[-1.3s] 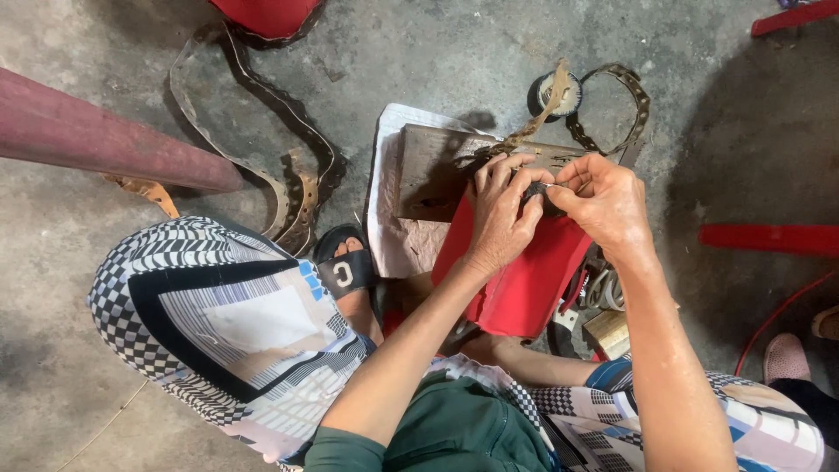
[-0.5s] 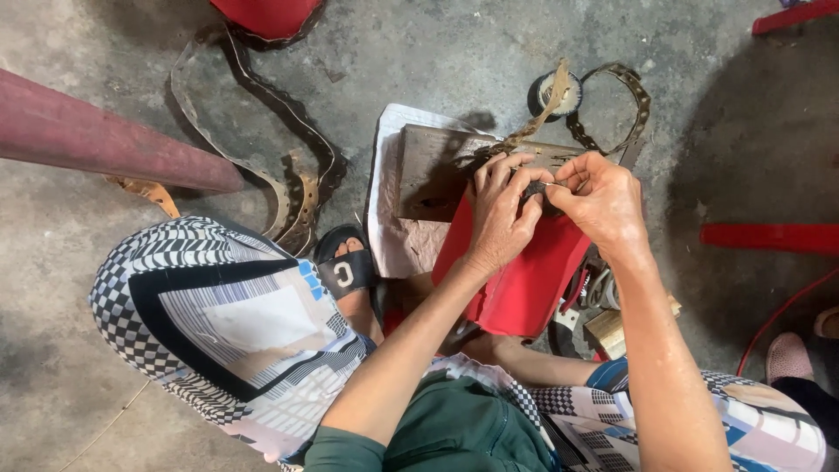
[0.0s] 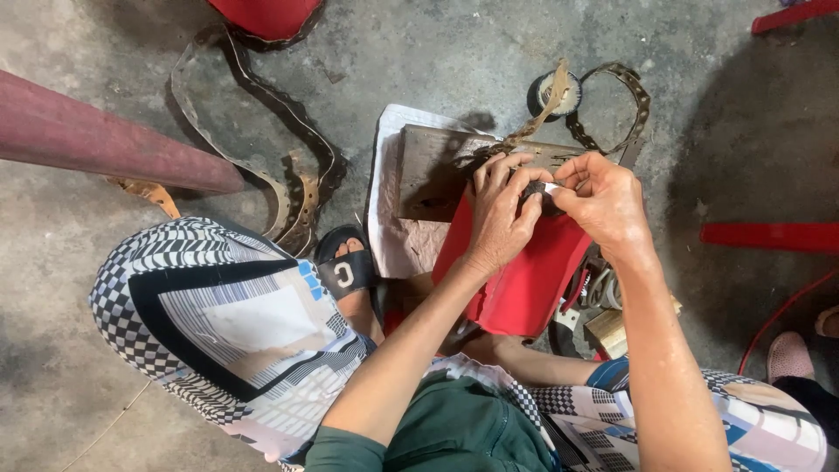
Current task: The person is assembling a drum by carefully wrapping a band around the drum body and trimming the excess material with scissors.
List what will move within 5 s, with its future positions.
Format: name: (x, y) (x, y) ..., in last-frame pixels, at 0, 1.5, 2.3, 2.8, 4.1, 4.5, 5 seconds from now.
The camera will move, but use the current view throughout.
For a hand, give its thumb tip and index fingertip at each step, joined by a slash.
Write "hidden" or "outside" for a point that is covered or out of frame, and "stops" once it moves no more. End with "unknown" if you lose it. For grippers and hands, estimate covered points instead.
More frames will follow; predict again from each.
white tape strip: (551, 189) (554, 191) (554, 191) (554, 191) (567, 197) stops
left hand: (539, 199)/(546, 181) (526, 192)/(549, 178) (522, 194)/(549, 179) (526, 194)/(551, 181) (529, 193)/(550, 179) (546, 191)/(552, 179) (549, 190)/(549, 181)
right hand: (556, 195)/(560, 177) (578, 192)/(574, 192) (563, 193)/(561, 196) (568, 197)/(564, 197) (576, 199)/(577, 205) stops

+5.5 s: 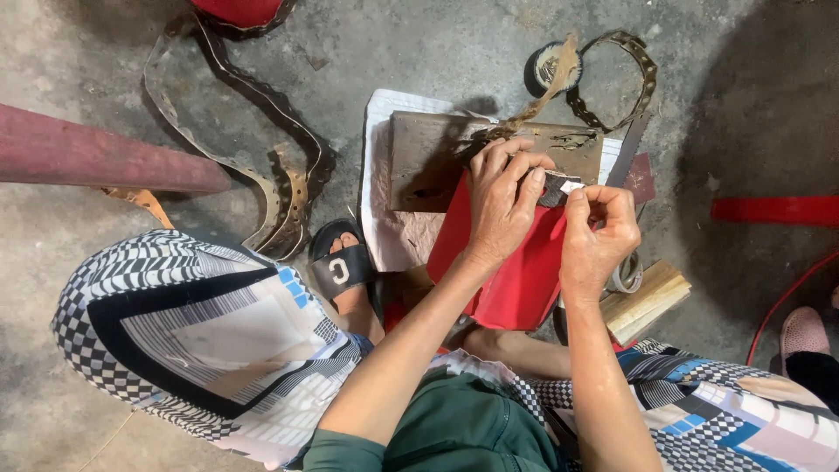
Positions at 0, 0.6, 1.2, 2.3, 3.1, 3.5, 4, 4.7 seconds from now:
red drum with dark studded rim: (509, 245) (519, 247) (540, 257) (556, 258) stops
white tape strip: (572, 187) (576, 191) (597, 200) (599, 197) (591, 196) (590, 204) stops
left hand: (540, 171)/(550, 166) (548, 176)/(556, 168) (559, 175)/(557, 175) (567, 169)/(557, 173) (574, 182)/(552, 173) (543, 164)/(547, 172) (545, 169)/(550, 172) (556, 183)/(562, 179)
right hand: (579, 191)/(580, 196) (582, 198)/(581, 202) (569, 222)/(548, 193) (618, 199)/(607, 184) (598, 196)/(603, 178) (616, 200)/(614, 178) (620, 200)/(613, 183) (626, 201)/(612, 184)

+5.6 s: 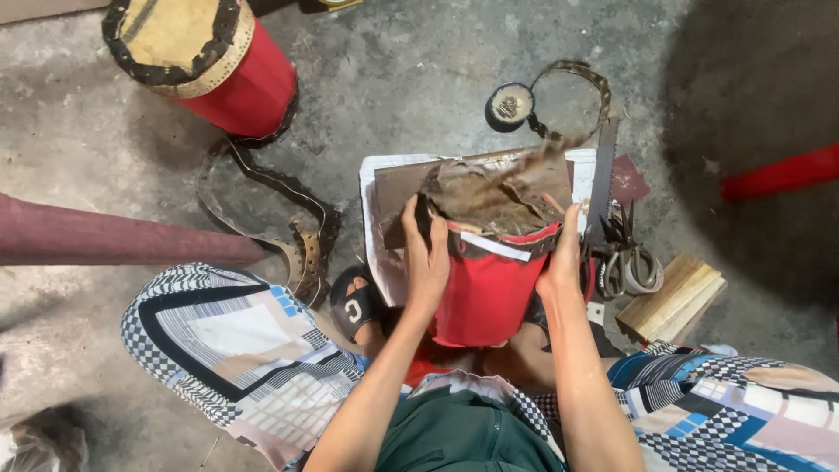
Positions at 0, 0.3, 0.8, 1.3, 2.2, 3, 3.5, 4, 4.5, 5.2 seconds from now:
red drum with dark studded rim: (488, 266) (457, 231) (459, 232) (458, 243) (442, 190) (439, 180) (438, 180) (437, 180) (432, 174) (432, 172)
white tape strip: (496, 246) (471, 180) (492, 174) (505, 206) (506, 183) (507, 173) (506, 182) (507, 175) (506, 158) (504, 158)
left hand: (439, 216)/(411, 194) (425, 134)/(411, 133) (470, 159)/(432, 116) (420, 268)/(379, 255) (424, 146)/(410, 116) (494, 200)/(481, 187) (495, 209)/(484, 190) (497, 185)/(482, 185) (486, 179)/(485, 173) (488, 178)/(487, 172)
right hand: (579, 199)/(545, 190) (560, 177)/(518, 178) (547, 195)/(524, 205) (548, 198)/(514, 189) (503, 215)/(508, 194) (519, 200)/(522, 184) (517, 148)/(523, 175) (524, 139)/(528, 164) (500, 186)/(505, 170) (500, 184)/(505, 169)

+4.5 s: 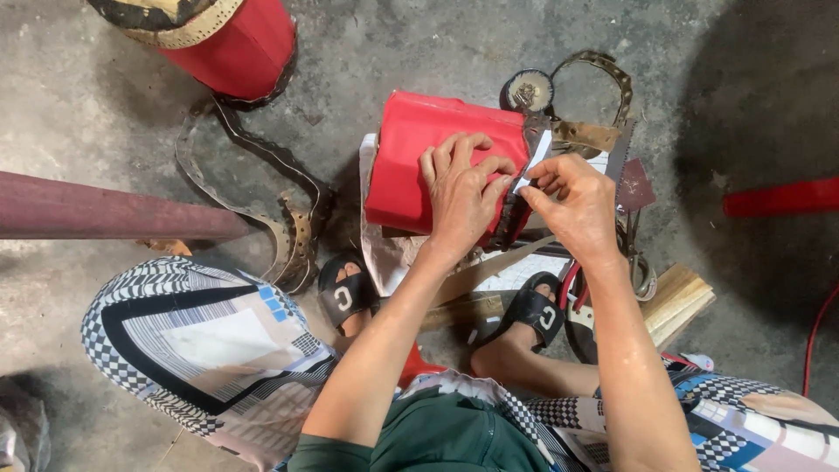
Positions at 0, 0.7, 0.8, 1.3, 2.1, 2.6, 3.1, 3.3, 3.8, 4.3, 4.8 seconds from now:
right hand: (523, 190)/(531, 174) (523, 188)/(531, 172) (521, 187)/(530, 171) (517, 188)/(531, 171) (511, 184)/(531, 170) (517, 186)/(532, 173) (521, 186)/(532, 173) (516, 191)/(531, 173) (521, 185)/(532, 172) (520, 199)/(528, 176) (574, 159)/(571, 156)

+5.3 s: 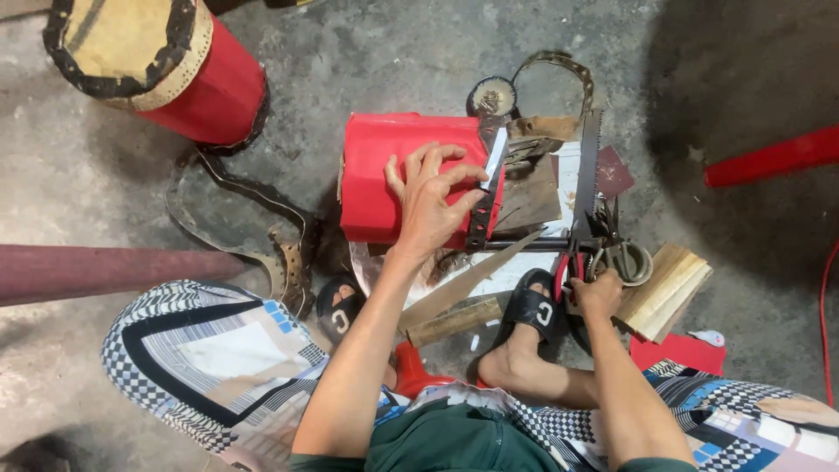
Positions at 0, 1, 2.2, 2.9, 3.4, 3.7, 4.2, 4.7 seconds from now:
large scissors with grey loop handles: (612, 241) (616, 241) (662, 243) (537, 222) (532, 220) (536, 224) (563, 228) (550, 231)
thin roll of tape: (632, 265) (631, 269) hidden hidden hidden hidden (616, 282) (616, 282)
left hand: (482, 196)/(484, 179) (482, 186)/(479, 180) (484, 186)/(481, 179) (470, 163)/(473, 161) (471, 162)/(472, 153) (464, 159)/(467, 147) (480, 188)/(471, 164) (477, 189)/(469, 169)
right hand: (574, 280)/(601, 278) (604, 266)/(622, 264) (626, 245)/(652, 249) (542, 249)/(566, 225) (541, 232)/(574, 226) (550, 233)/(573, 231) (558, 236)/(574, 240) (534, 246)/(556, 245)

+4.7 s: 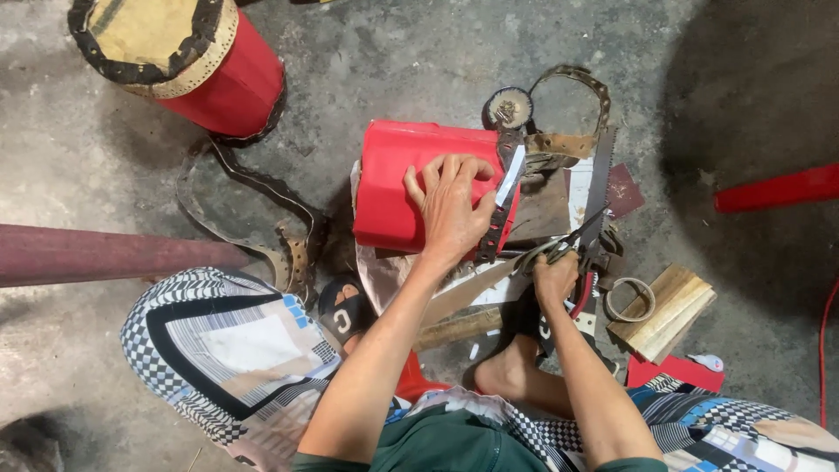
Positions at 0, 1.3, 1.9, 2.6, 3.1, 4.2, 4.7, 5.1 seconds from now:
large scissors with grey loop handles: (564, 244) (489, 248) stops
right hand: (542, 257)/(564, 257) (506, 212)/(524, 191) (500, 211)/(525, 189) (509, 196)/(508, 186) stops

